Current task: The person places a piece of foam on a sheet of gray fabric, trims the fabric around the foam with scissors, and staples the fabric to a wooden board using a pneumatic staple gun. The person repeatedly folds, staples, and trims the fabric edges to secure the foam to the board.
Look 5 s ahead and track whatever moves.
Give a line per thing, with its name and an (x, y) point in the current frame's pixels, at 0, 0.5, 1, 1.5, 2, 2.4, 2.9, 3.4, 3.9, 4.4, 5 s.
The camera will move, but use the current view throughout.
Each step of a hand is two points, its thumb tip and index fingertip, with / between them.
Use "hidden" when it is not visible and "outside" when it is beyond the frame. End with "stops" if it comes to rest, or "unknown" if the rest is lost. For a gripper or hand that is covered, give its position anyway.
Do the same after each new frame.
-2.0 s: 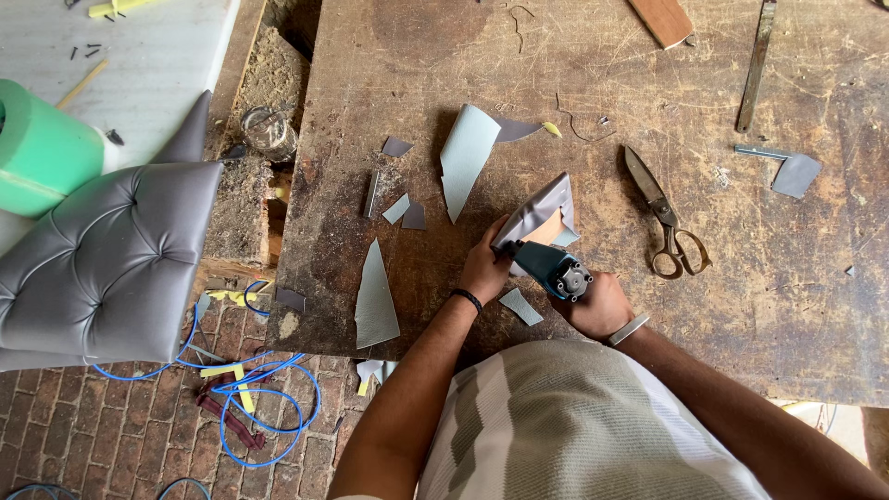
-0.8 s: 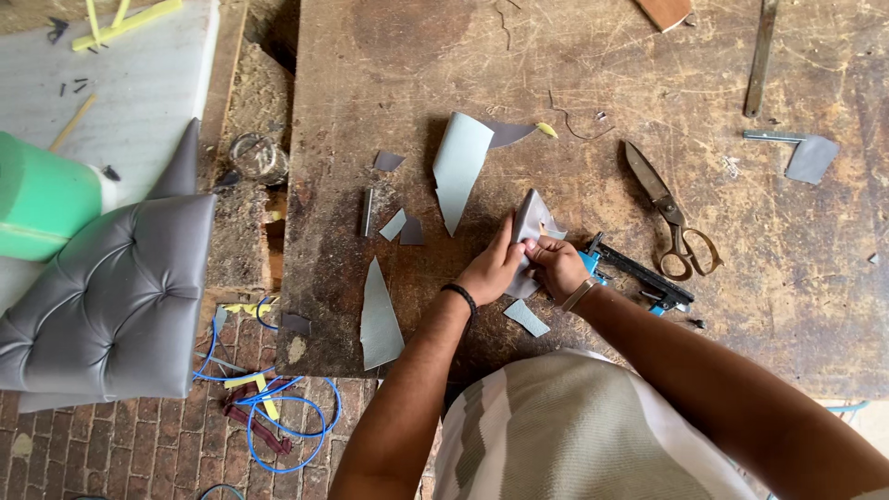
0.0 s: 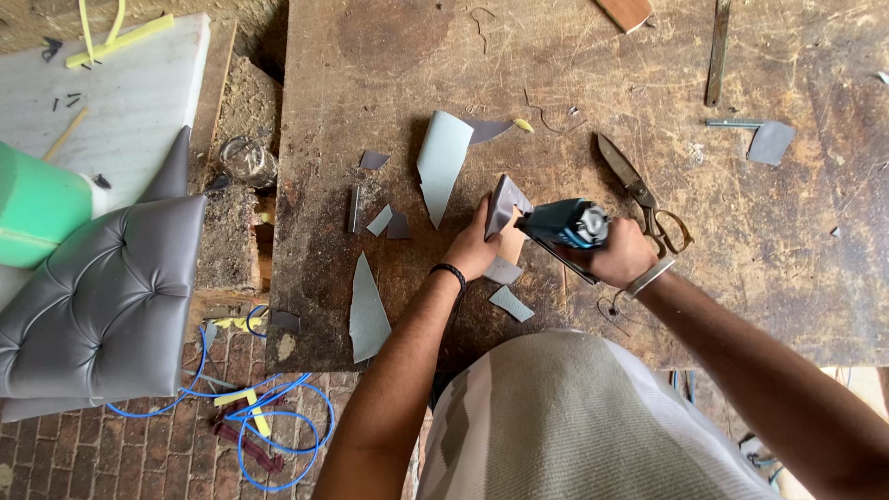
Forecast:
wooden board wrapped in gray fabric: (507, 226) (505, 232) (504, 229) (511, 226) (483, 216) (506, 232) (492, 265) (493, 290) (469, 300) (482, 300) (472, 305)
blue pneumatic staple gun: (569, 229) (552, 228) (544, 241) (543, 249) (603, 276) (598, 282) stops
left hand: (498, 238)/(484, 191) (497, 247)/(485, 192) (480, 223)/(489, 192) (484, 207)/(495, 189) (446, 237)/(454, 229) (445, 250)/(462, 236) (469, 249)/(453, 236) (491, 270)/(468, 246) (464, 259)/(463, 256) (479, 268)/(476, 269) (463, 267)/(453, 274)
right hand: (566, 254)/(587, 246) (546, 249)/(568, 241) (537, 261)/(562, 261) (534, 273)/(570, 280) (574, 289)/(579, 254) (532, 245)/(532, 224) (627, 241)/(641, 219) (581, 255)/(583, 231) (473, 302)/(490, 265) (477, 294)/(483, 265) (485, 300)/(487, 275)

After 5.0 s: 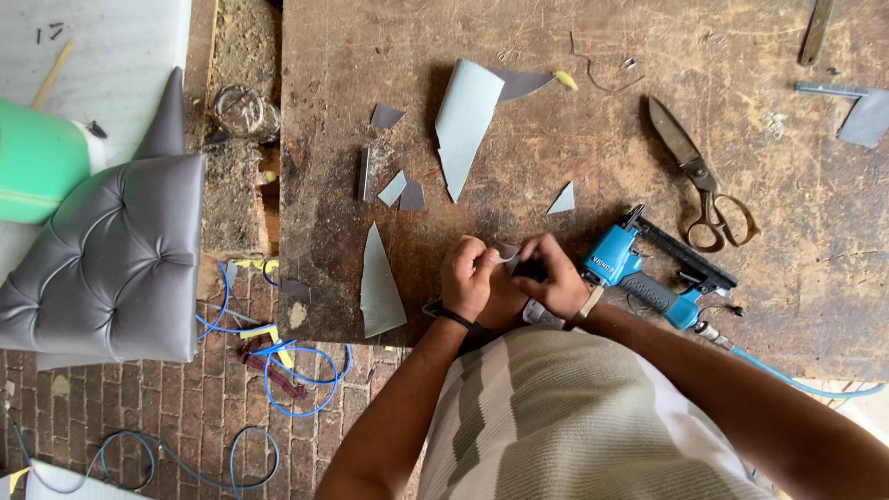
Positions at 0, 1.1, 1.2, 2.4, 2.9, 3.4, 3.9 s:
wooden board wrapped in gray fabric: (503, 292) (512, 295) (515, 295) (500, 287) (500, 263) (496, 246) (518, 258)
left hand: (494, 249)/(482, 256) (519, 275)/(504, 272) (518, 279)/(511, 269) (475, 258)/(486, 262) (437, 243)/(476, 235) (478, 239)/(489, 224) (510, 261)/(498, 222)
right hand: (518, 284)/(522, 258) (529, 262)/(541, 247) (520, 258)/(530, 248) (529, 283)/(531, 286) (487, 248)/(485, 274) (497, 243)/(493, 267) (611, 293)/(649, 244)

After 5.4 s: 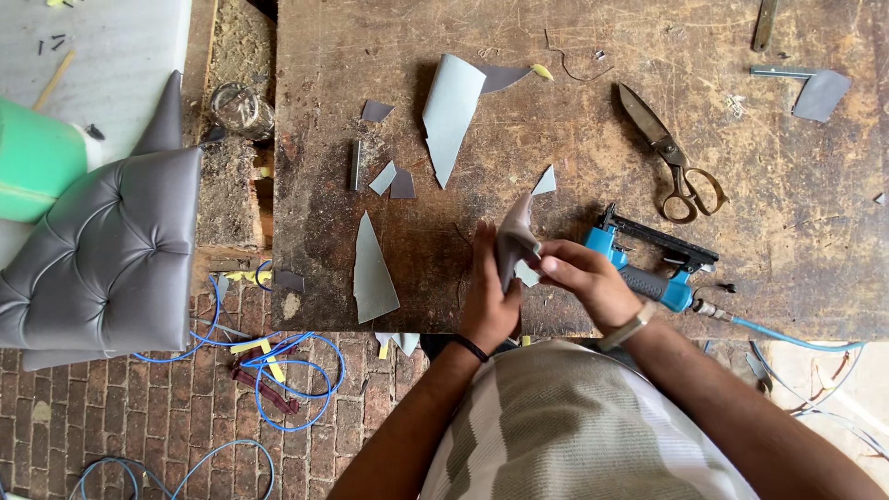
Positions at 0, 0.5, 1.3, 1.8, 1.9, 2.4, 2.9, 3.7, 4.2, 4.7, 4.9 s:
wooden board wrapped in gray fabric: (517, 247) (532, 263) (542, 250) (528, 275) (527, 280) (493, 268) stops
left hand: (519, 278)/(483, 227) (527, 272)/(507, 231) (554, 264)/(521, 241) (534, 279)/(513, 262) (543, 288)/(523, 277) (525, 244)/(523, 247) (531, 260)/(526, 261) (536, 278)/(512, 276) (522, 267)/(514, 267) (518, 249)/(517, 243) (523, 250)/(517, 243)
right hand: (545, 265)/(537, 250) (547, 245)/(542, 234) (551, 208)/(547, 216) (523, 262)/(525, 265) (524, 266)/(523, 265) (522, 231)/(514, 222) (535, 250)/(538, 233) (537, 265)/(537, 264) (554, 261)/(565, 262) (553, 280)/(569, 285) (541, 282)/(558, 287)

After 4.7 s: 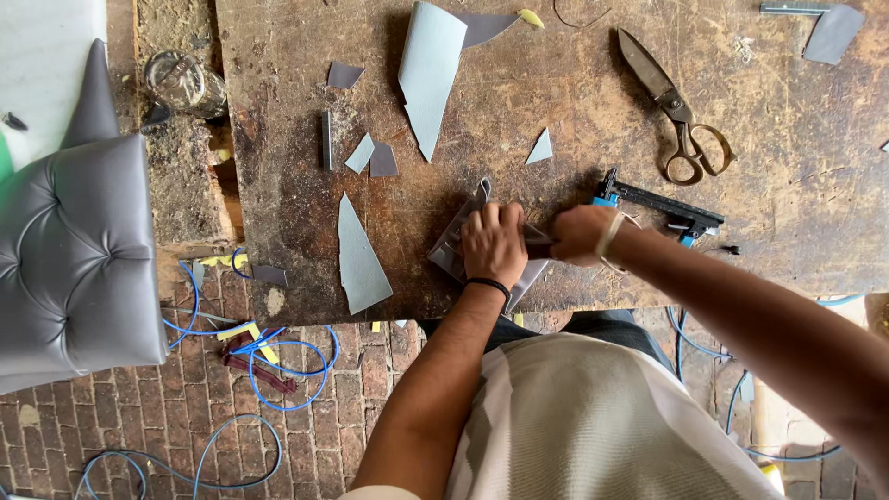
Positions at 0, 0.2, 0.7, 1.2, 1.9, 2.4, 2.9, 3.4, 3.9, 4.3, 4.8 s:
wooden board wrapped in gray fabric: (489, 250) (489, 248) (489, 247) (488, 256) (485, 256) (484, 257) (497, 252) (520, 257) (524, 259) (526, 264) (525, 266)
blue pneumatic staple gun: (649, 222) (649, 222) (649, 222) (649, 222) (605, 265) (576, 276) (691, 242) stops
large metal scissors: (676, 108) (676, 108) (676, 108) (676, 108) (676, 108) (676, 108) (676, 108) (679, 106) (653, 145) (580, 302) (562, 294)
left hand: (515, 226)/(514, 221) (521, 228)/(514, 221) (531, 261)/(524, 214) (541, 259)/(522, 225) (528, 252)/(521, 244) (523, 249)/(519, 241) (500, 232)/(500, 210) (503, 223)/(498, 210) (503, 227)/(493, 222) (505, 226)/(508, 216) (498, 229)/(505, 222)
right hand: (555, 256)/(572, 259) (544, 259)/(561, 262) (529, 247)/(537, 259) (518, 241)/(516, 250) (603, 296)/(619, 291) (576, 309)/(600, 318) (665, 269)/(678, 225) (676, 165)/(695, 127) (672, 197)/(660, 201) (604, 337)/(599, 347) (567, 327)/(574, 342)

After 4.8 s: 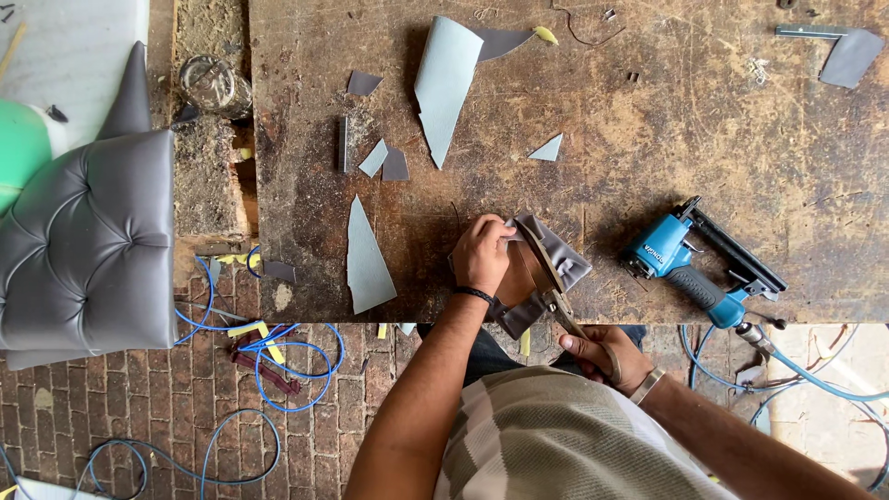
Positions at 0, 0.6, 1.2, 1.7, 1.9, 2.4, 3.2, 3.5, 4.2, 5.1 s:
wooden board wrapped in gray fabric: (524, 275) (526, 276) (524, 274) (521, 269) (520, 276) (493, 268) (482, 268) (485, 269) (495, 262) (500, 266)
blue pneumatic staple gun: (697, 268) (697, 268) (697, 268) (697, 268) (697, 268) (697, 268) (697, 268) (697, 268) (585, 257) (558, 252)
large metal scissors: (558, 306) (579, 325) (540, 299) (522, 284) (559, 255) (576, 146) stops
small dark gray fabric scrap: hidden hidden hidden (483, 233) (463, 211) stops
left hand: (500, 236)/(506, 229) (500, 223)/(500, 226) (483, 226)/(486, 236) (475, 231)/(477, 238) (498, 252)/(470, 235) (495, 245)/(470, 207) (469, 229)/(468, 209) (485, 240)/(482, 220) (505, 237)/(496, 211) (518, 270)/(495, 213)
right hand: (562, 339)/(569, 355) (604, 374)/(602, 382) (563, 320)/(551, 350) (524, 317)/(545, 343) (553, 293)/(557, 309) (563, 205)/(569, 187) (479, 239)/(477, 238) (560, 248)/(557, 236) (597, 288)/(599, 269) (555, 272)/(574, 261)

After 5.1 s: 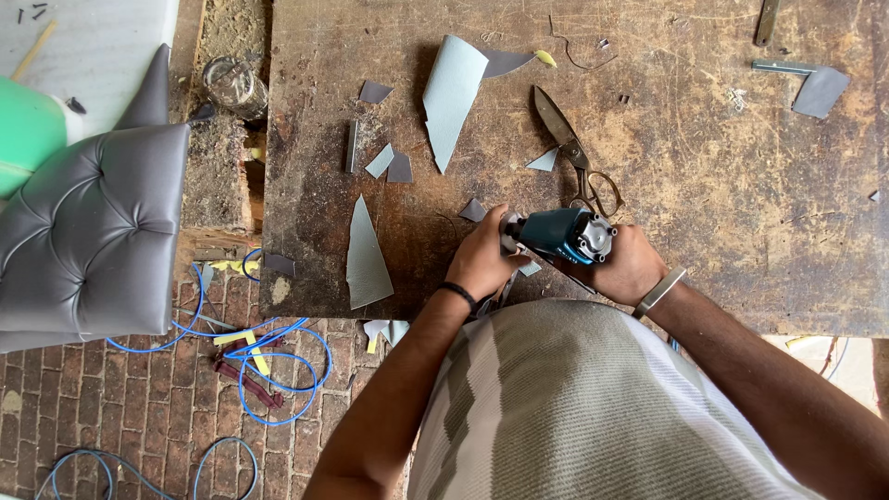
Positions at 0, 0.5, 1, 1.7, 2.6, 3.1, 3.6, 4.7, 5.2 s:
wooden board wrapped in gray fabric: (507, 257) (500, 252) (487, 269) (475, 260) (489, 255) (491, 257) stops
blue pneumatic staple gun: (567, 237) (558, 242) (691, 228) (687, 219) stops
large metal scissors: (575, 154) (575, 154) (575, 154) (578, 149) (523, 295) (519, 286) (537, 299) (508, 291) (512, 291)
left hand: (525, 261)/(505, 207) (507, 254)/(494, 209) (473, 253)/(449, 220) (455, 228)/(452, 220) (471, 222)/(466, 218) (470, 230)/(466, 226) (462, 224)/(456, 225) (457, 223)/(459, 233) (449, 225)/(444, 220)
right hand: (561, 262)/(578, 254) (554, 268)/(576, 262) (663, 254)/(697, 209) (613, 198)/(616, 184) (545, 324)/(556, 355) (524, 324)/(539, 345) (552, 331)/(564, 356) (522, 325)/(541, 351) (528, 310)/(541, 340)

